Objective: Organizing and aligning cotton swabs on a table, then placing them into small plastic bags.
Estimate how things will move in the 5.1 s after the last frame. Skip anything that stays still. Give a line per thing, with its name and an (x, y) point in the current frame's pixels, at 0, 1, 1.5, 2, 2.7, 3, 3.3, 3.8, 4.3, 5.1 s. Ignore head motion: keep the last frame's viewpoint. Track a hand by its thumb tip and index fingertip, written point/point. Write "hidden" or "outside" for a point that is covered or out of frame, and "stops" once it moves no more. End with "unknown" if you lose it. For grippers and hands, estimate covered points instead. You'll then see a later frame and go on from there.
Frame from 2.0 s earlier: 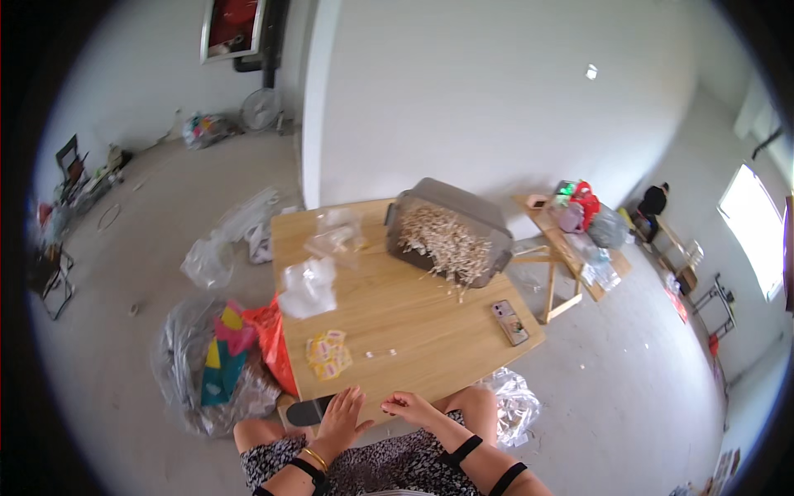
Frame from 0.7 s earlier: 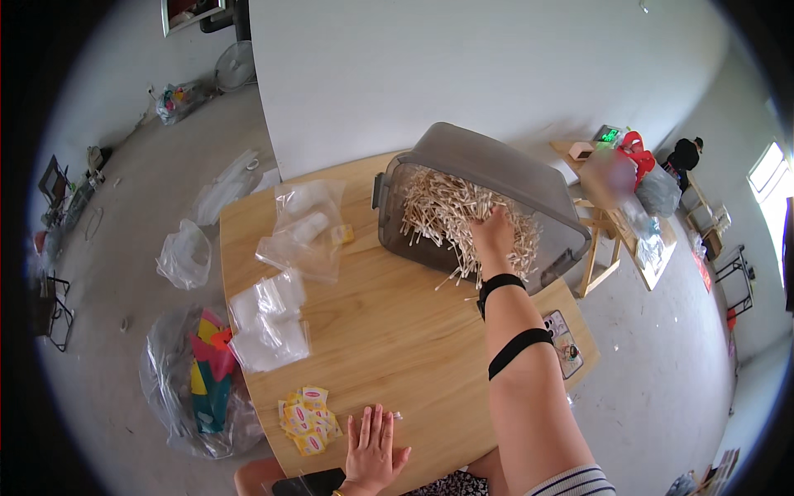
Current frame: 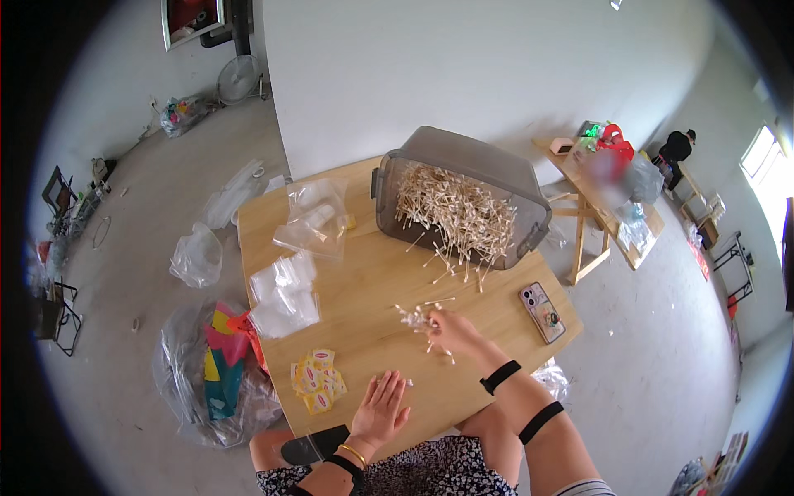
bunch of wooden cotton swabs: (419, 321) (396, 350) (407, 359) (401, 362) (405, 364) (402, 361) (404, 361) (395, 375) (400, 377) (395, 366)
left hand: (407, 410)/(402, 381) (404, 391)/(376, 328) (404, 392)/(388, 328) (404, 390)/(388, 330) (406, 387)/(396, 344) (407, 389)/(392, 344) (410, 386)/(395, 340) (403, 385)/(396, 353) (404, 387)/(398, 360) (412, 378)/(384, 334)
right hand: (428, 334)/(429, 320) (408, 347)/(405, 333) (438, 322)/(434, 312) (414, 334)/(407, 328) (421, 344)/(416, 336) (419, 346)/(412, 335) (420, 346)/(407, 330) (406, 360)/(398, 349) (415, 358)/(410, 346) (433, 365)/(436, 346)

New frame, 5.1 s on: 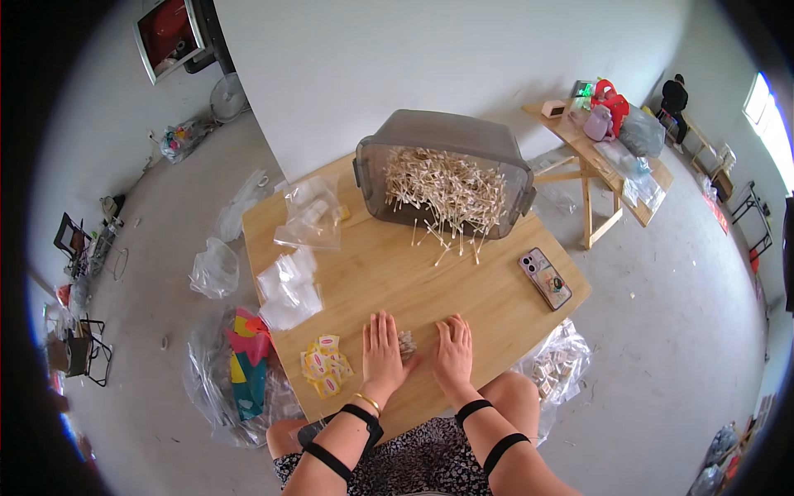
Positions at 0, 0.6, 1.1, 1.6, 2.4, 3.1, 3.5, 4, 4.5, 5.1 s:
left hand: (421, 356)/(388, 315) (421, 367)/(392, 324) (406, 362)/(388, 320) (416, 353)/(391, 321) stops

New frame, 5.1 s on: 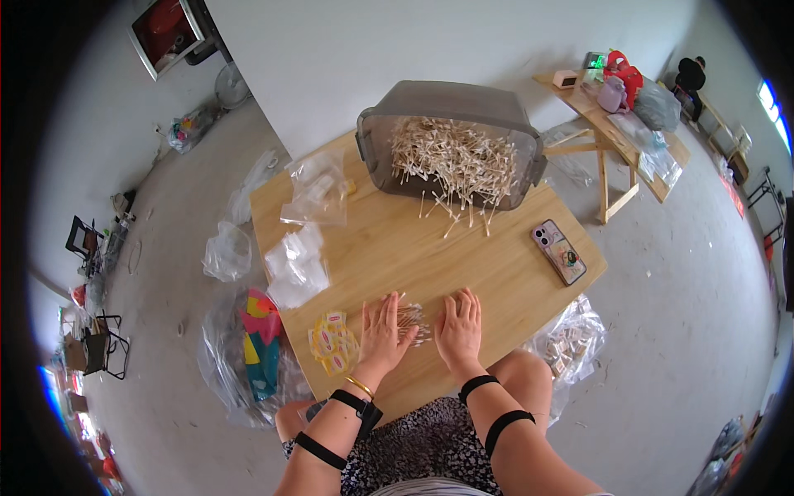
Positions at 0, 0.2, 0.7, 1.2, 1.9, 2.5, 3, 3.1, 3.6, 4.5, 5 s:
bunch of wooden cotton swabs: (407, 324) (411, 331) (414, 317) (415, 319) (405, 316) (398, 314) (402, 323) (400, 322) (403, 323) (403, 321) (400, 300)
left hand: (418, 330)/(395, 295) (419, 347)/(408, 311) (429, 342)/(406, 302) (423, 345)/(404, 305) unknown
right hand: (445, 314)/(450, 297) (445, 314)/(450, 297) (445, 314)/(451, 297) (429, 308)/(426, 296) (436, 314)/(446, 290) (434, 314)/(445, 290) (434, 314)/(444, 291) (433, 314)/(443, 290) (438, 312)/(435, 301) (415, 308)/(409, 291) (437, 315)/(450, 293)

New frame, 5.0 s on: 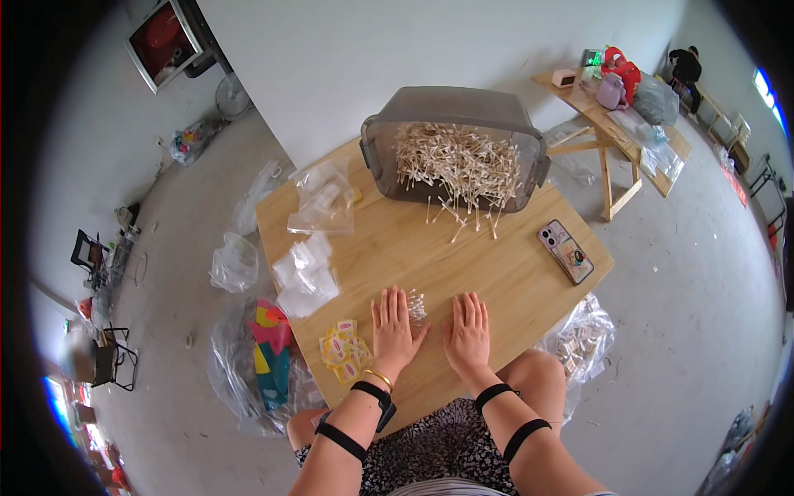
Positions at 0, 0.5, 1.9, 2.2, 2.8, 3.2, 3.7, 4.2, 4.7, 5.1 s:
bunch of wooden cotton swabs: (409, 306) (403, 307) (400, 310) (402, 316) (403, 312) (405, 322) (408, 334) (409, 325) (408, 323) (417, 322)
left hand: (429, 324)/(400, 290) (433, 345)/(404, 306) (426, 353)/(401, 318) (428, 365)/(402, 330) (432, 355)/(405, 315) (434, 378)/(411, 338) (415, 395)/(407, 345) (425, 363)/(399, 318) (426, 355)/(397, 318) (436, 310)/(401, 279)

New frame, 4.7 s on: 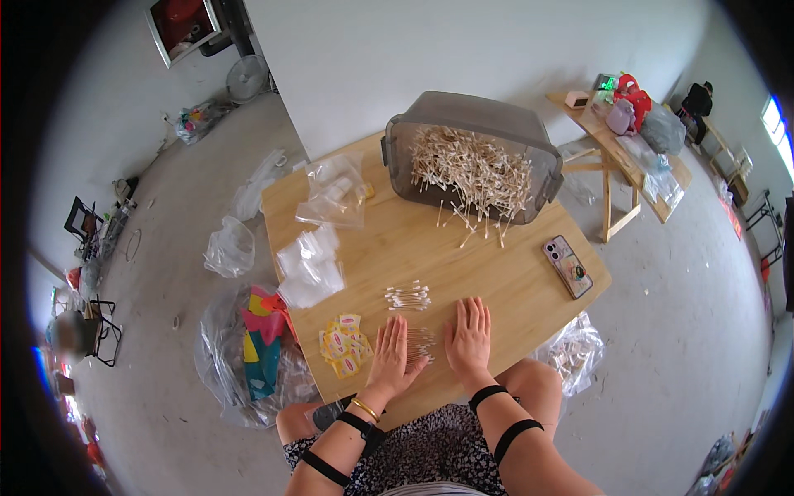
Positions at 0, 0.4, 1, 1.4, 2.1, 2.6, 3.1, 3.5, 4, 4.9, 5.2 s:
left hand: (426, 356)/(400, 317) (438, 313)/(406, 279) (431, 322)/(405, 283) (431, 332)/(408, 290) (395, 304)/(374, 279) (399, 340)/(380, 306) (431, 345)/(404, 309) (437, 335)/(407, 297) (431, 324)/(404, 287) (434, 378)/(412, 341) unknown

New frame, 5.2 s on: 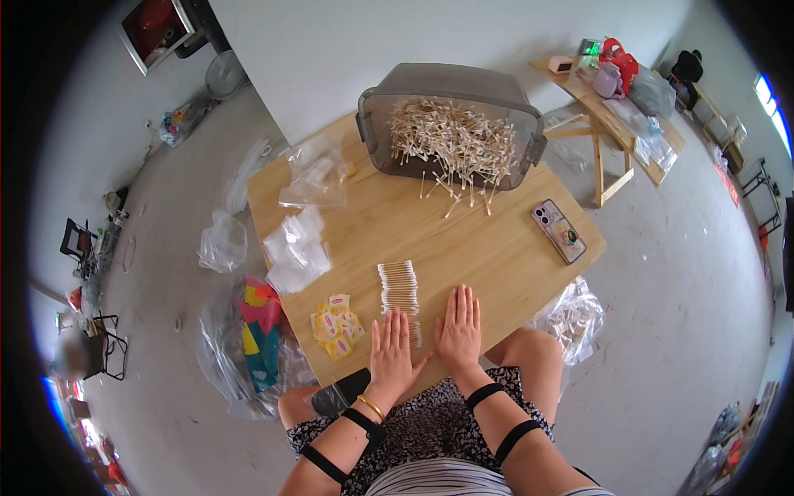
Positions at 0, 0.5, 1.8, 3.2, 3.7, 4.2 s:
a few wooden cotton swabs: hidden hidden (461, 212) (405, 244) (398, 252) (399, 260)
right hand: (439, 318)/(458, 290) (439, 318)/(454, 290) (454, 228)/(466, 211) (414, 244)/(415, 239) (414, 253)/(411, 247) (406, 262)/(403, 256)

